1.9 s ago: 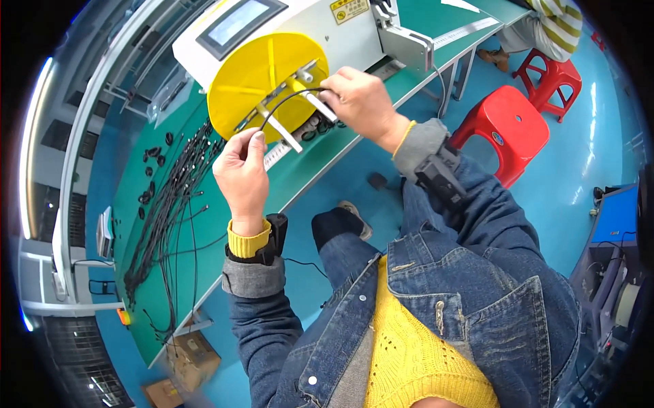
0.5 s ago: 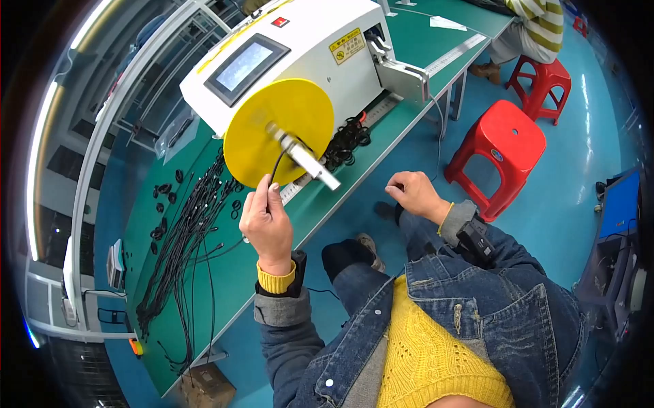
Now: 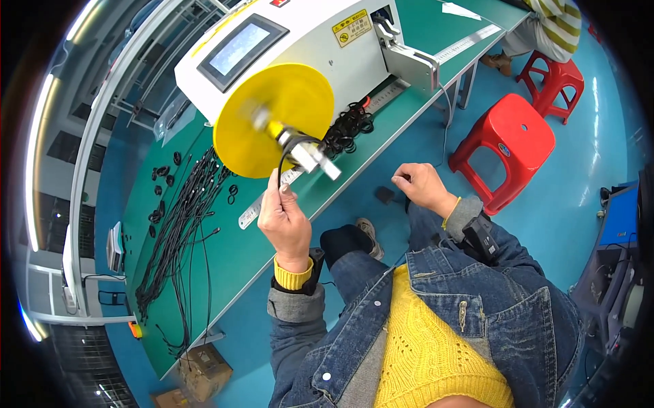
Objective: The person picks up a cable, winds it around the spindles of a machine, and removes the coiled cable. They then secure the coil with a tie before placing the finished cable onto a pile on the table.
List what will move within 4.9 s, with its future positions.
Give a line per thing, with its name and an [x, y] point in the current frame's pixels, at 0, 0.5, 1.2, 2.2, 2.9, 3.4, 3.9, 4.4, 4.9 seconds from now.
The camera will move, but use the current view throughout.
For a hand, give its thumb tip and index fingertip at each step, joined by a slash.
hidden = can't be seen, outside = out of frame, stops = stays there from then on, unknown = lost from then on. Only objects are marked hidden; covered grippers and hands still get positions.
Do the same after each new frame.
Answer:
black cable: [293, 144] [302, 147] [304, 150] [369, 235] [367, 251] [369, 251] [344, 234] [300, 197] [297, 180]
black elastic band: hidden hidden hidden hidden hidden hidden hidden [314, 184] [335, 165]
left hand: [287, 184]/[280, 173] [300, 162]/[285, 143] [300, 165]/[288, 143] [370, 210]/[378, 215] [380, 252]/[377, 259] [382, 258]/[382, 264] [361, 236]/[361, 238] [318, 190]/[316, 190] [308, 179]/[305, 179]
right hand: [396, 179]/[397, 179] [328, 158]/[332, 151] [318, 164]/[311, 119] [368, 221]/[369, 210] [368, 243]/[366, 235] [373, 244]/[371, 238] [319, 169]/[318, 161] [316, 185]/[319, 188] [333, 160]/[333, 164]

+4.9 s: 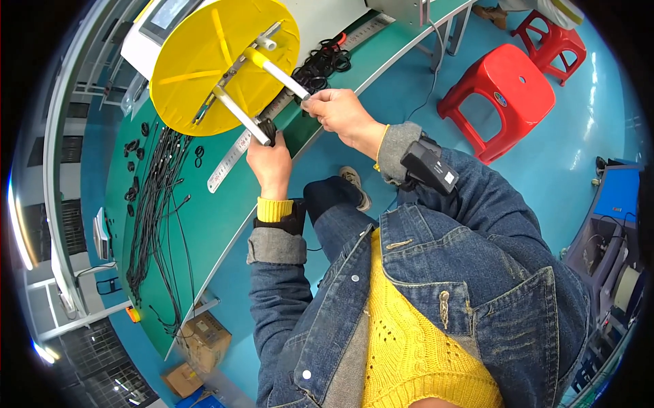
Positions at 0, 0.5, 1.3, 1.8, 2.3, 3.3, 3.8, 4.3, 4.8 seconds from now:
black cable: [266, 132] [281, 170] [332, 176] [328, 180] [245, 175] [132, 175] stops
black cable: hidden hidden hidden hidden hidden [171, 237] [203, 246] [195, 257] [192, 264]
black elastic band: [306, 110] [298, 165] [337, 182] hidden hidden hidden hidden hidden hidden
left hand: [277, 129]/[273, 130] [301, 171]/[297, 165] [347, 181]/[339, 172] [349, 193]/[336, 165] [351, 188]/[345, 177] [187, 213]/[183, 207] [256, 223]/[257, 214] [360, 164]/[371, 170] [154, 184]/[163, 187]
right hand: [303, 105]/[304, 110] [302, 158]/[302, 164] [342, 183]/[320, 156] [343, 189]/[326, 174] [310, 196]/[331, 176] [355, 199]/[361, 195] [314, 198]/[296, 176] [379, 138]/[363, 110] [361, 157]/[342, 150]

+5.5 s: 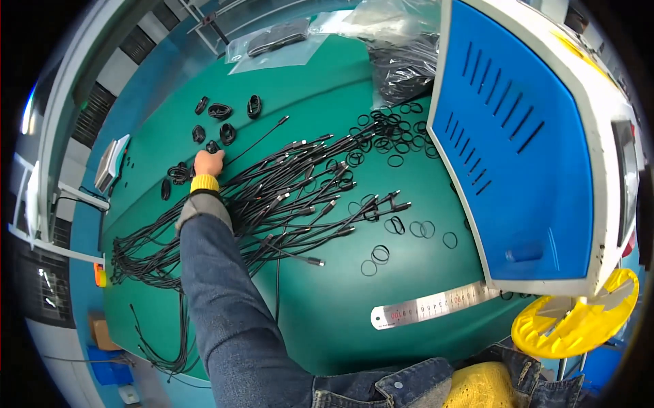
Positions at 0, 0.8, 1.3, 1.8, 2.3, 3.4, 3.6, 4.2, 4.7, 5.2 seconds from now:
black cable: [213, 149] [417, 355] [456, 383] [468, 369] [522, 363] [587, 328] [581, 336] hidden hidden hidden
black cable: [376, 400] [416, 397] [469, 350] stops
left hand: [226, 152]/[215, 158] [388, 331]/[424, 299] [425, 353]/[458, 349] [449, 337]/[459, 342] [495, 334]/[505, 332] [566, 339]/[556, 338] [558, 348]/[554, 337] [550, 352]/[550, 338] [534, 343]/[531, 343] [540, 341]/[537, 336]
right hand: [508, 319]/[513, 306] [515, 287]/[517, 277] [529, 270]/[525, 261] [536, 285]/[540, 278] [510, 368]/[520, 340] [575, 335]/[572, 323] [578, 325]/[569, 315] [573, 347]/[564, 335] [565, 342]/[559, 341] [561, 334]/[555, 336]

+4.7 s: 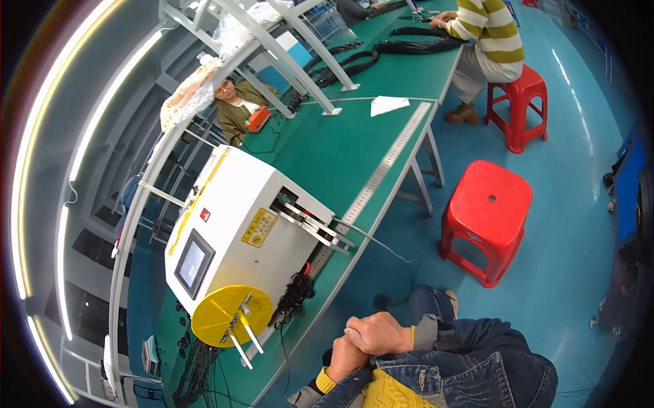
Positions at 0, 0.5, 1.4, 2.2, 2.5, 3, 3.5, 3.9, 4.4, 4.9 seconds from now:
black cable: hidden hidden [354, 341] [349, 336] [345, 343] [337, 353] [336, 355] [345, 342] [330, 365] [314, 371]
left hand: [369, 339]/[366, 341] [371, 335]/[368, 332] [371, 341]/[368, 342] [335, 319]/[363, 338] [321, 314]/[353, 325] [326, 345]/[351, 353] [316, 332]/[345, 347] [330, 321]/[356, 333] [320, 349]/[336, 354] [307, 361]/[321, 365]
right hand: [349, 332]/[356, 331] [354, 326]/[362, 328] [319, 253]/[317, 236] [342, 322]/[336, 328] [340, 322]/[332, 325] [334, 338]/[325, 334] [340, 343]/[331, 336] [354, 331]/[354, 324] [334, 346]/[334, 341] [315, 360]/[318, 355]

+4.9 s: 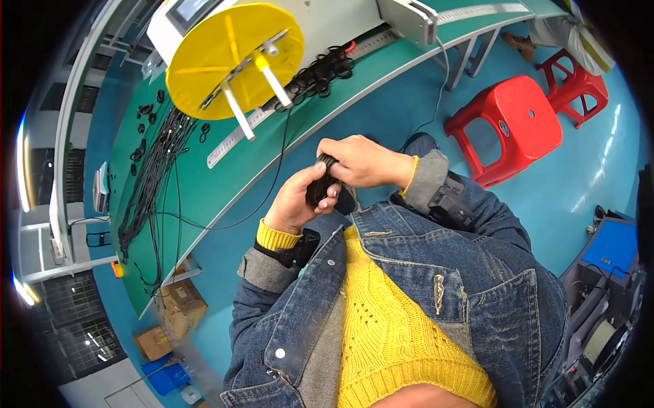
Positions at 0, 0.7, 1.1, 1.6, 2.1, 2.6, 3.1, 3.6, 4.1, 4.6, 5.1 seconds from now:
black cable: [322, 182] [262, 191] hidden hidden hidden hidden hidden hidden hidden hidden hidden
black cable: [240, 221] [240, 221] [257, 234] [322, 153] [327, 179] [309, 125] [269, 79] [256, 69] [247, 67] [244, 74] [257, 83]
left hand: [321, 161]/[334, 175] [270, 190]/[272, 195] [135, 163]/[144, 160] [283, 160]/[296, 162] [304, 173]/[310, 186] [271, 162]/[270, 153] [243, 94]/[241, 90] [230, 93]/[229, 92] [224, 102]/[227, 100] [226, 111]/[228, 106] [226, 132]/[222, 122]
right hand: [327, 166]/[332, 159] [264, 195]/[267, 176] [300, 160]/[285, 150] [288, 209]/[276, 202] [330, 176]/[314, 162] [330, 139]/[310, 117] [288, 79]/[290, 68] [284, 71]/[289, 67] [313, 85]/[323, 86] [364, 155]/[372, 155] [370, 160]/[376, 160]

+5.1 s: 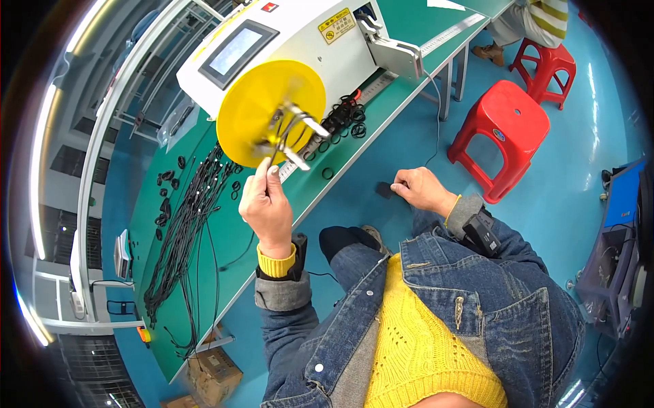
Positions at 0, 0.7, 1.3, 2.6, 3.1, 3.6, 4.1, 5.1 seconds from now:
black cable: [280, 138] [301, 132] [301, 140] [358, 238] [361, 233] [358, 234] [343, 231] [328, 219]
black elastic band: [328, 173] [328, 173] [328, 173] [328, 173] [328, 173] [328, 173] [328, 173] [349, 211]
left hand: [272, 169]/[267, 161] [297, 154]/[282, 139] [291, 161]/[270, 133] [358, 204]/[371, 217] [366, 210]/[373, 230] [370, 233]/[375, 240] [362, 239]/[360, 242] [349, 219]/[347, 221]
right hand: [394, 187]/[399, 187] [342, 152]/[352, 149] [310, 150]/[304, 97] [355, 220]/[359, 213] [358, 219]/[357, 219] [360, 232]/[360, 228] [352, 226]/[345, 216] [352, 213]/[346, 218]

